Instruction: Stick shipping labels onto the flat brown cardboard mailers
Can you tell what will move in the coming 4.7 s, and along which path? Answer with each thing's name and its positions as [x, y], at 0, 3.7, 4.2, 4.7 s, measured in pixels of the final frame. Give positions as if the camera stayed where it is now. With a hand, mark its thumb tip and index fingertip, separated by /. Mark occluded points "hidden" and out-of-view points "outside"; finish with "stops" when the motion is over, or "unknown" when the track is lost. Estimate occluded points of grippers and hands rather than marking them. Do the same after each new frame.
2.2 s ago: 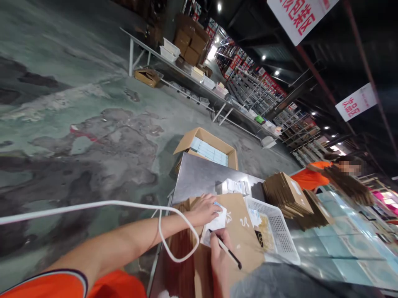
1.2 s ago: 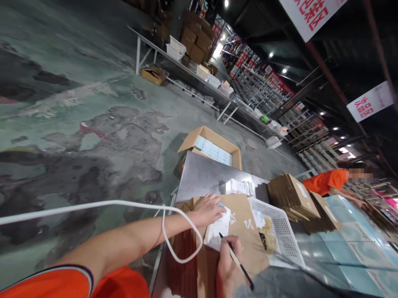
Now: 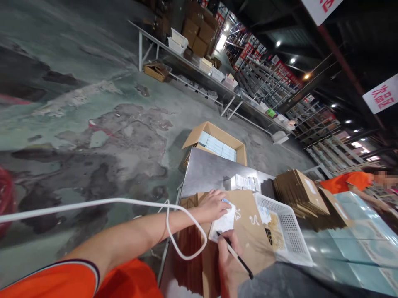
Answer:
strip of shipping labels: [223, 222] [180, 177] [176, 179] [161, 191]
left hand: [226, 210]/[230, 209] [169, 186]/[172, 187] [169, 188]/[173, 189] [166, 197]/[167, 198]
right hand: [223, 238]/[220, 244] [221, 166]/[217, 176] [213, 168]/[210, 176] [185, 181]/[179, 187]

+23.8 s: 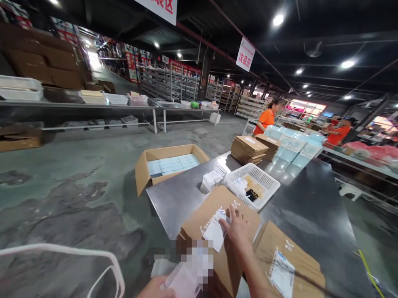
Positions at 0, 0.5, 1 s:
strip of shipping labels: [188, 275] [192, 247] [208, 266]
white shipping label: [215, 229] [223, 236] hidden
left hand: [189, 294]/[183, 295] [193, 242]/[188, 253] [205, 270]/[202, 287]
right hand: [226, 217]/[228, 209] [241, 248]/[249, 240] unknown

